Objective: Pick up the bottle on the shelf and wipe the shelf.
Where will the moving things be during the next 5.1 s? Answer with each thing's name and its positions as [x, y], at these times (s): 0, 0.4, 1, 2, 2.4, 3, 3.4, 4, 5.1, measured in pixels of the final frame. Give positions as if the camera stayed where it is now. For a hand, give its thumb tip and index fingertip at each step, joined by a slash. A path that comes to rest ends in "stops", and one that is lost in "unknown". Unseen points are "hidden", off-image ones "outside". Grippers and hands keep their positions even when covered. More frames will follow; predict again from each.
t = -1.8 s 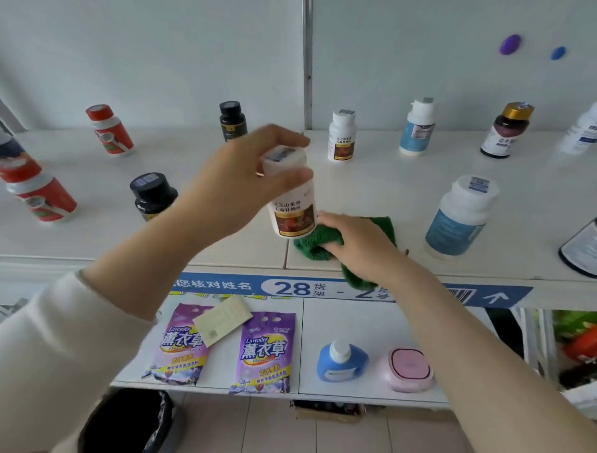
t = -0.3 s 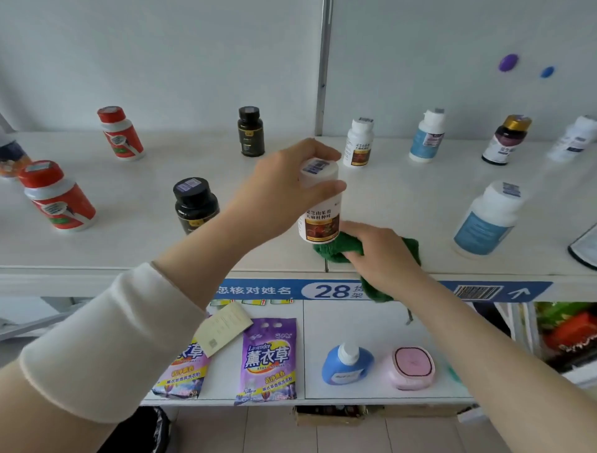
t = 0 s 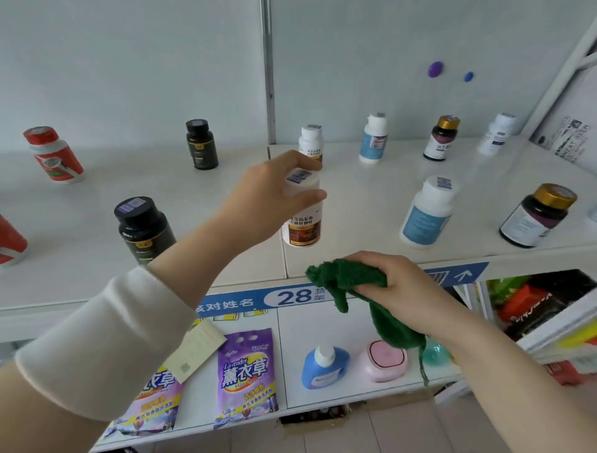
green rag: [366, 291] [498, 250] [495, 175] [392, 174] [381, 210] [420, 205] [455, 269] outside [483, 213]
white bottle with brown and yellow label: [302, 210] [352, 222] [360, 213] stops
white bottle with light blue label: [428, 212] [428, 212] [434, 213] [367, 122] [376, 119] [424, 123] [453, 150] [454, 207] [455, 206]
dark bottle with gold cap: [535, 216] [535, 216] [535, 216] [535, 216] [535, 216] [535, 216] [535, 216] [535, 216] [515, 128]
left hand: [324, 187]/[322, 161] [374, 203]/[371, 179] [467, 202]/[444, 169] [391, 100]/[364, 86] [401, 97]/[375, 83] [454, 100]/[428, 82] [483, 128]/[457, 109] [477, 197]/[458, 175] [555, 101]/[526, 84]
right hand: [347, 280]/[330, 269] [488, 222]/[486, 210] [490, 145]/[479, 137] [393, 164]/[381, 150] [378, 209]/[353, 194] [414, 195]/[396, 177] [451, 271]/[418, 250] [574, 259]/[595, 247] [478, 205]/[456, 188]

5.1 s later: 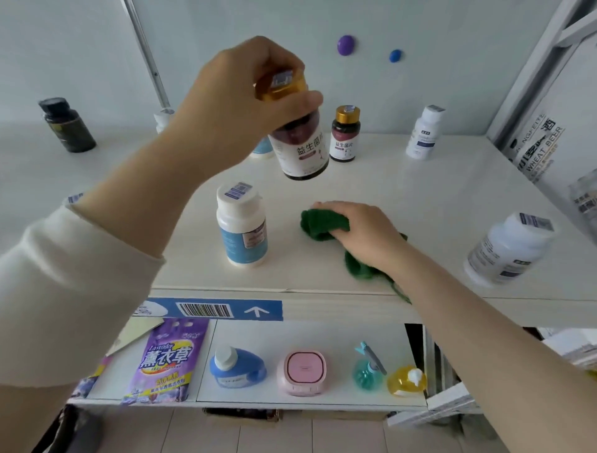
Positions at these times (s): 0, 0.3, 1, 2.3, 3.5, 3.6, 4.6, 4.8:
green rag: [338, 234] [350, 261] [324, 231] [385, 258] outside outside [511, 260] [507, 176]
dark bottle with gold cap: [295, 126] [296, 130] [284, 115] [315, 130] [379, 240] stops
white bottle with navy stripe: [508, 249] [508, 249] [508, 249] [508, 249] [508, 249] [508, 249] [469, 118] [454, 122]
left hand: [322, 90]/[307, 63] [320, 95]/[308, 72] [307, 77]/[296, 56] [349, 91]/[336, 63] [420, 229]/[397, 197] [436, 221]/[402, 174] [526, 85]/[505, 67] [507, 92]/[488, 75]
right hand: [329, 223]/[310, 199] [334, 254]/[307, 234] [316, 225]/[288, 208] [385, 244]/[351, 202] outside outside [491, 251]/[465, 223] [505, 161]/[491, 150]

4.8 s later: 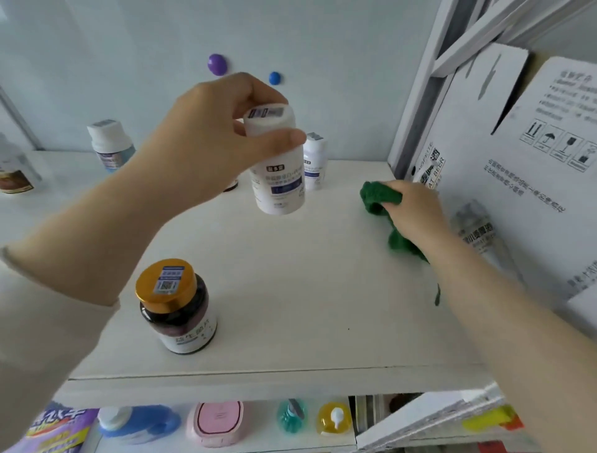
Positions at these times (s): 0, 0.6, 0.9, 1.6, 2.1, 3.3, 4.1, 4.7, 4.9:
green rag: [387, 210] [308, 204] [337, 214] [405, 238] [450, 350] [368, 174] [308, 196] [356, 222] [370, 245]
white bottle with navy stripe: [275, 160] [229, 136] [259, 157] [329, 206] [344, 241] [343, 286] stops
white bottle with navy stripe: [313, 162] [313, 162] [313, 162] [313, 162] [313, 162] [313, 162] [290, 109] [315, 165] [314, 161]
left hand: [303, 130]/[290, 109] [249, 103]/[237, 86] unknown
right hand: [382, 195]/[372, 182] [303, 197]/[275, 175] unknown

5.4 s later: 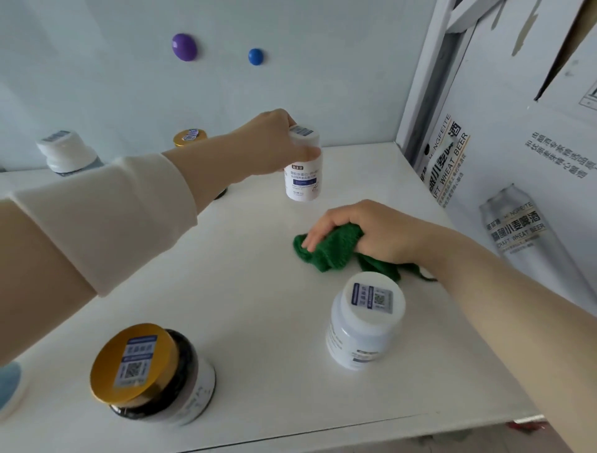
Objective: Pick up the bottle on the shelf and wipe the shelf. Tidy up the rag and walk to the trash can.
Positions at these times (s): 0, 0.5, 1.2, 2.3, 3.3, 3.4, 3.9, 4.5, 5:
green rag: [343, 249] [415, 261] [482, 446] outside outside outside outside outside hidden
white bottle with navy stripe: [365, 320] [365, 320] [317, 345] [373, 318] outside outside outside hidden hidden
white bottle with navy stripe: [303, 164] [318, 185] [318, 185] [318, 185] [318, 185] [318, 185] hidden hidden hidden
left hand: [321, 150]/[301, 138] [352, 162]/[317, 121] [397, 397]/[392, 299] [426, 338]/[384, 257] outside outside outside unknown
right hand: [355, 244]/[305, 246] [411, 250]/[372, 232] [449, 417]/[419, 406] outside outside outside outside outside unknown

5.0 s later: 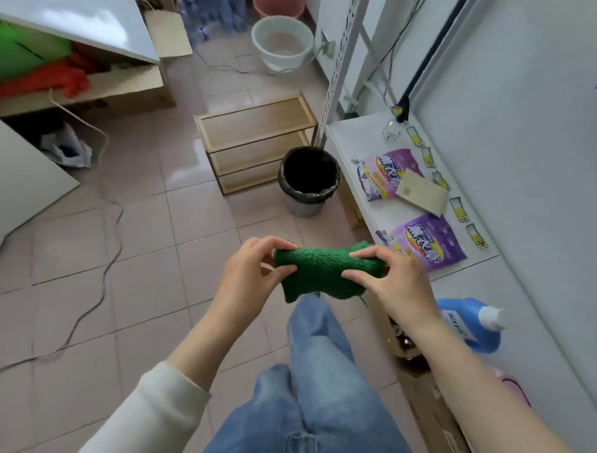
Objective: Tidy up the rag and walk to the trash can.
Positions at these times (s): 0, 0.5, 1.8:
green rag: [326, 271] [278, 117] [296, 121]
left hand: [292, 263]/[296, 249] [258, 110]/[258, 107] [286, 121]/[279, 126]
right hand: [342, 271]/[347, 254] [288, 109]/[292, 105] [305, 112]/[308, 113]

